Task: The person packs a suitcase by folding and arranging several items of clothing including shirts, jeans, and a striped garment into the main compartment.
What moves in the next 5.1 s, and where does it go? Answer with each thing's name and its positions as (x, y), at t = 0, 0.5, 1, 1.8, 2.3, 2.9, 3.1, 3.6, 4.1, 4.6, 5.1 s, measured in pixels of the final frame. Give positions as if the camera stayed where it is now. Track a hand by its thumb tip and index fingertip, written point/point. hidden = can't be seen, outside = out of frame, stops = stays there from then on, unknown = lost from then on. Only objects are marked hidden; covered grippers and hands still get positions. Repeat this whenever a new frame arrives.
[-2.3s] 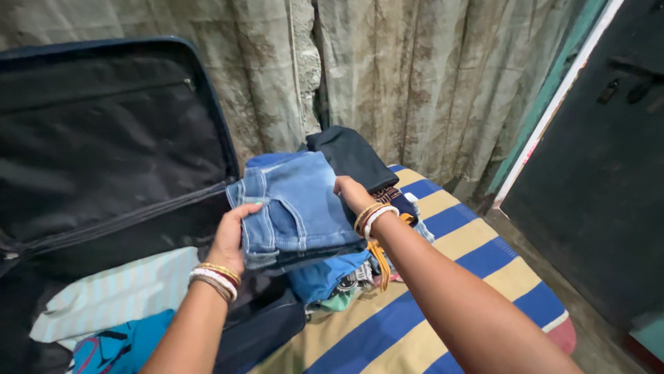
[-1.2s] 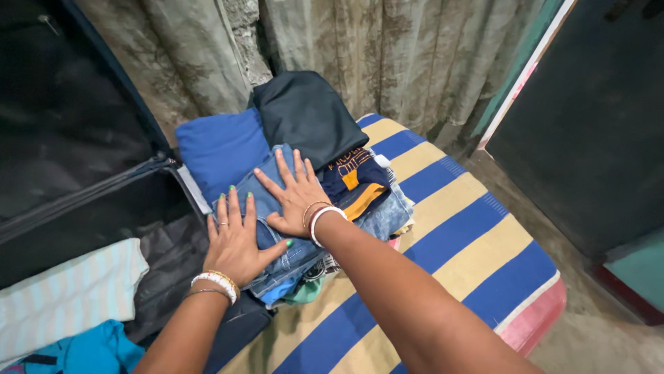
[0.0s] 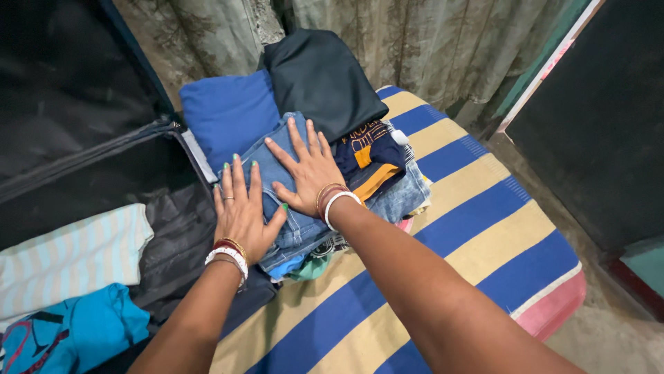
turquoise T-shirt with striped hem: (75, 332) (75, 332) (75, 332) (75, 332) (47, 340) outside outside outside outside outside outside
left hand: (282, 211)/(251, 164) (271, 205)/(245, 162) (252, 199)/(214, 164) (59, 337)/(27, 321) (78, 370)/(51, 338) outside outside outside outside outside outside
right hand: (273, 187)/(266, 138) (269, 182)/(272, 139) (270, 183)/(269, 137) (92, 284)/(80, 278) (87, 324)/(88, 321) outside outside outside outside outside outside

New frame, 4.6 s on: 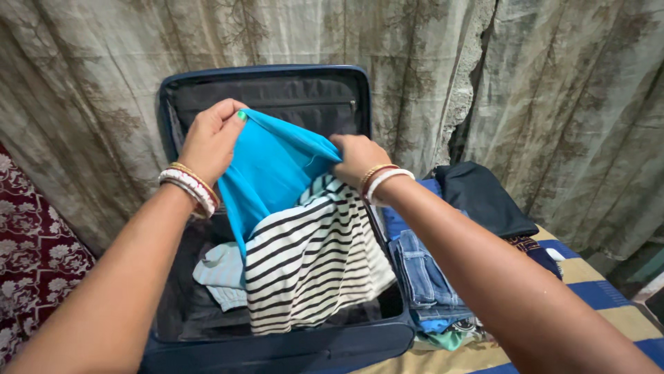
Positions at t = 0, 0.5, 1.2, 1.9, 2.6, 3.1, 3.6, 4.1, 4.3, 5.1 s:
turquoise T-shirt with striped hem: (296, 213) (314, 235) (289, 211) (328, 224) (307, 207) (318, 222) (312, 195) (304, 187) (308, 194) (319, 156)
left hand: (245, 114)/(253, 120) (297, 209)/(282, 176) (239, 132)/(247, 134) (311, 213)/(308, 207) (250, 143)/(245, 137) (232, 176)/(235, 168) (224, 117)/(228, 114) (205, 83)/(217, 82) (202, 105)/(223, 110) (302, 75)/(309, 58)
right hand: (338, 165)/(325, 146) (307, 159)/(298, 164) (351, 194)/(356, 186) (323, 130)/(304, 117) (362, 152)/(372, 125) (381, 135)/(373, 137) (382, 101)/(385, 94) (401, 98)/(393, 92) (401, 102)/(382, 113) (328, 76)/(319, 61)

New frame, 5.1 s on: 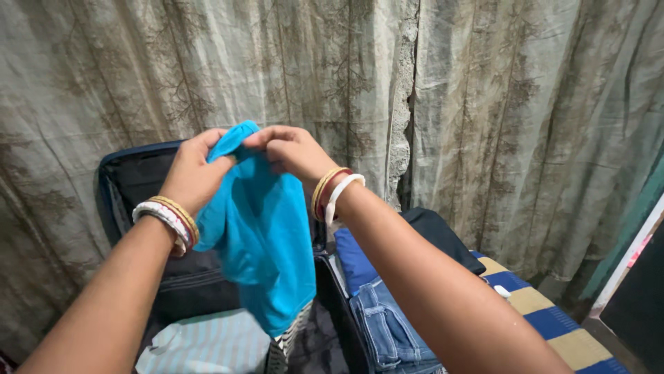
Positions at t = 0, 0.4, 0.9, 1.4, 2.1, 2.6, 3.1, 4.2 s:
turquoise T-shirt with striped hem: (259, 229) (274, 262) (265, 225) (268, 262) (251, 269) (274, 269) (281, 282) (267, 259)
left hand: (239, 155)/(245, 139) (240, 207)/(240, 184) (187, 175)/(191, 161) (226, 212)/(229, 203) (189, 202)/(217, 203) (203, 237)/(258, 236) (251, 230)/(256, 221) (229, 225)/(230, 217)
right hand: (265, 152)/(257, 139) (262, 195)/(265, 190) (291, 160)/(280, 155) (269, 161)/(251, 181) (294, 181)/(257, 234) (280, 207)/(267, 211) (309, 229)/(312, 232) (292, 206)/(287, 205)

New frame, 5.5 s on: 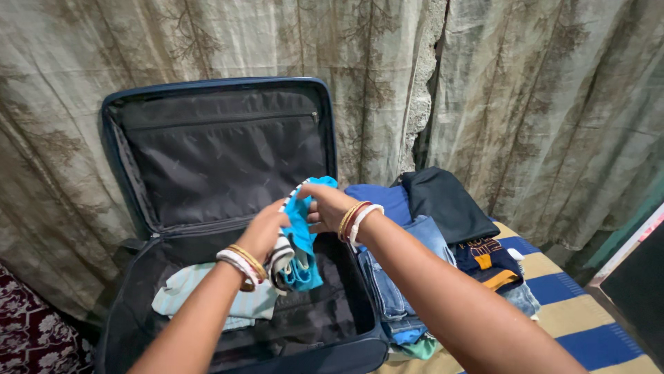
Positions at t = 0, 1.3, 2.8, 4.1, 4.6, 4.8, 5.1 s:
turquoise T-shirt with striped hem: (299, 234) (261, 248) (284, 224) (385, 207) (395, 161) (392, 168) (385, 204)
left hand: (291, 218)/(306, 200) (224, 209)/(250, 192) (242, 204)/(253, 204) (338, 192)/(337, 182) (365, 172)/(355, 157) (370, 196)/(362, 176) (373, 216)/(364, 196)
right hand: (297, 193)/(296, 198) (329, 217)/(318, 203) (309, 186)/(304, 191) (415, 192)/(405, 168) (438, 161)/(427, 142) (427, 186)/(418, 171) (405, 190)/(402, 180)

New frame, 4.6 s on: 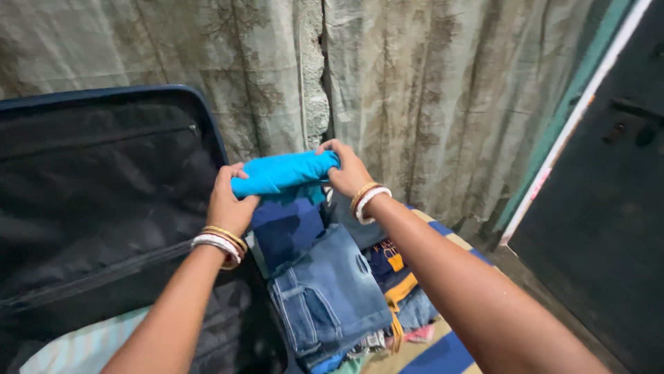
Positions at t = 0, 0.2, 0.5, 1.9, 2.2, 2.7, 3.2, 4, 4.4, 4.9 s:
turquoise T-shirt with striped hem: (285, 177) (289, 183) (292, 220) (303, 214) (295, 221) stops
pale pastel striped pants: (88, 348) (88, 348) (88, 348) (88, 348) (88, 348) (88, 348) (88, 348) (121, 359) (120, 350) (80, 365)
left hand: (257, 193)/(242, 178) (270, 217)/(257, 196) (282, 237)/(270, 216) (302, 230)/(285, 203) (301, 230)/(284, 205) (308, 261)/(295, 238) (299, 271)/(281, 245) outside outside (62, 296)/(56, 292)
right hand: (335, 169)/(320, 150) (332, 195)/(320, 181) (312, 202)/(308, 192) (311, 224)/(307, 195) (308, 234)/(306, 209) (316, 249)/(313, 221) (316, 249)/(309, 224) outside outside/(121, 370) (110, 291)/(110, 277)

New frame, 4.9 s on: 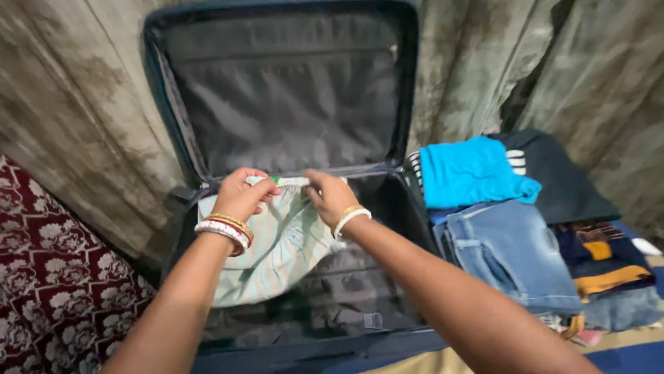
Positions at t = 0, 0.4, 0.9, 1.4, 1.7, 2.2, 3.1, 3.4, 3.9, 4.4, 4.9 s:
pale pastel striped pants: (268, 241) (340, 224) (333, 158) (328, 157) (391, 201) (360, 90) (366, 207) (387, 195) (386, 144) (347, 184) (356, 179)
left hand: (276, 182)/(269, 177) (280, 110)/(260, 97) (195, 8)/(172, 16) (170, 21)/outside (391, 119)/(394, 85) outside (330, 61)/(333, 58) (361, 50)/(372, 5) (321, 132)/(326, 134) (246, 23)/(278, 24) (231, 89)/(239, 71)
right hand: (306, 190)/(305, 177) (354, 135)/(345, 110) (471, 71)/(476, 44) (426, 37)/(406, 32) (407, 56)/(391, 52) outside (388, 66)/(379, 81) (383, 59)/outside outside (479, 48)/(391, 114) (566, 2)/(476, 30)

